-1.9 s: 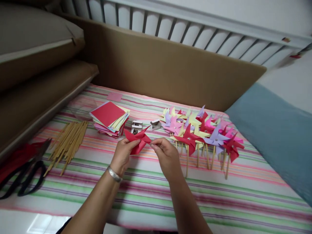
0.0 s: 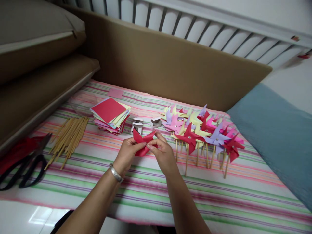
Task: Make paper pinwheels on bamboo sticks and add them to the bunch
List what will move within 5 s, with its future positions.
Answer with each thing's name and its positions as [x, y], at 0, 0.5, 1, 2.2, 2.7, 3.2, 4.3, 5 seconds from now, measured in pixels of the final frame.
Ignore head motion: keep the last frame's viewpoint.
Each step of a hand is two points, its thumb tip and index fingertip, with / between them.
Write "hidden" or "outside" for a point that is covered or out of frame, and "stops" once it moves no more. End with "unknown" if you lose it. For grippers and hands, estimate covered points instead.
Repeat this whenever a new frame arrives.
red paper pinwheel: [144, 142] [145, 143] [144, 143] [136, 137] [115, 150] [96, 131] [136, 142] [145, 154]
bamboo stick: hidden hidden hidden hidden hidden hidden [158, 145] [151, 143]
left hand: [148, 142]/[148, 140] [149, 143]/[149, 142] [149, 144]/[148, 142] [141, 137]/[141, 134] [102, 151]/[114, 141] [91, 131]/[98, 126] [138, 142]/[137, 138] [146, 148]/[149, 147]
right hand: [149, 145]/[147, 145] [149, 144]/[149, 145] [149, 144]/[149, 144] [155, 140]/[155, 136] [117, 132]/[115, 132] [105, 156]/[107, 165] [158, 144]/[158, 142] [153, 145]/[151, 148]

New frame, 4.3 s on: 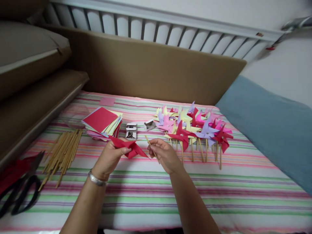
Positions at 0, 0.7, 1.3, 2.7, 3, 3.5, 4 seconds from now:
red paper pinwheel: [129, 148] [139, 159] [139, 158] [139, 157] [139, 156] [139, 153] [140, 150]
bamboo stick: [152, 148] [143, 148] [140, 149] [139, 147] [139, 147] [136, 146] hidden
left hand: [131, 148]/[130, 144] [139, 153]/[141, 152] [136, 151]/[137, 150] [137, 150]/[137, 151] [136, 150]/[135, 150] [136, 148]/[135, 149] [135, 147]/[133, 148]
right hand: [151, 147]/[151, 145] [146, 149]/[144, 153] [143, 151]/[141, 152] [142, 150]/[140, 152] [143, 149]/[140, 151] [144, 151]/[138, 149] [144, 149]/[137, 152]

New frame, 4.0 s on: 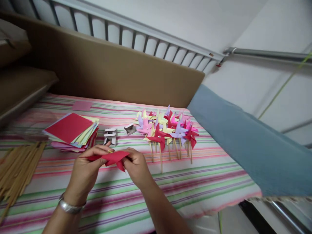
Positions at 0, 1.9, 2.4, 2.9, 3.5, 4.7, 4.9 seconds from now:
red paper pinwheel: [114, 158] [174, 139] stops
right hand: [121, 156]/[112, 160] [172, 157]/[171, 154] unknown

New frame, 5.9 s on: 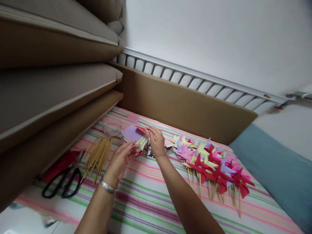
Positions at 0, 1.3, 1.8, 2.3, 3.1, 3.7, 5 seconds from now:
red paper square with diagonal cuts: [141, 132] [160, 154] [160, 154] [168, 156] [158, 158] [159, 160] [167, 171]
left hand: [132, 144]/[136, 142] [158, 153]/[161, 149] [157, 154]/[160, 150] [164, 156]/[165, 152] [155, 159]/[157, 155] [160, 159]/[159, 157] [166, 177]/[166, 173]
right hand: [150, 132]/[145, 129] [172, 169]/[169, 164] [172, 168]/[170, 162] [174, 165]/[173, 167] [170, 169]/[167, 163] [169, 171]/[166, 170] [168, 175]/[167, 159]

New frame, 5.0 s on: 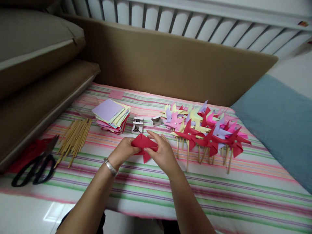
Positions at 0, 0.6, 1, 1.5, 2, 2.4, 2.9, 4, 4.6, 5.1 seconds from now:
red paper square with diagonal cuts: [145, 145] [149, 147] [150, 139] [139, 136] [133, 134] [142, 137] [144, 140] [150, 153] [153, 141] [138, 137]
left hand: [143, 151]/[143, 147] [146, 145]/[144, 136] [150, 141]/[149, 139] [140, 135]/[138, 136] [134, 133]/[132, 134] [143, 140]/[141, 141] [145, 143]/[144, 143] [147, 158]/[146, 159] [149, 141]/[150, 139] [139, 136]/[138, 136]
right hand: [147, 148]/[146, 132] [150, 148]/[148, 134] [150, 139]/[153, 132] [151, 138]/[153, 129] [143, 146]/[139, 146] [144, 144]/[142, 144] [146, 143]/[144, 143] [152, 155]/[149, 134] [153, 140]/[156, 131] [154, 139]/[156, 128]

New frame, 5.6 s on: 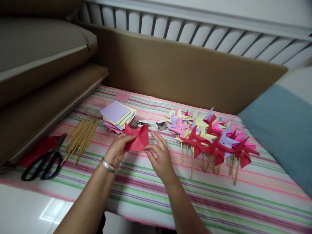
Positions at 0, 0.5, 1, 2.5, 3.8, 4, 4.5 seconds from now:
red paper square with diagonal cuts: [137, 138] [139, 140] [141, 141] [151, 154] [151, 145] [152, 146] [149, 145]
left hand: [138, 136]/[137, 135] [141, 139]/[140, 138] [142, 140]/[141, 140] [152, 156]/[148, 156] [153, 144]/[152, 143] [153, 145]/[152, 143] [150, 144]/[150, 142]
right hand: [148, 150]/[145, 149] [150, 149]/[146, 148] [149, 150]/[145, 151] [154, 153]/[151, 137] [161, 142]/[159, 139] [158, 145]/[157, 145] [161, 142]/[158, 142]

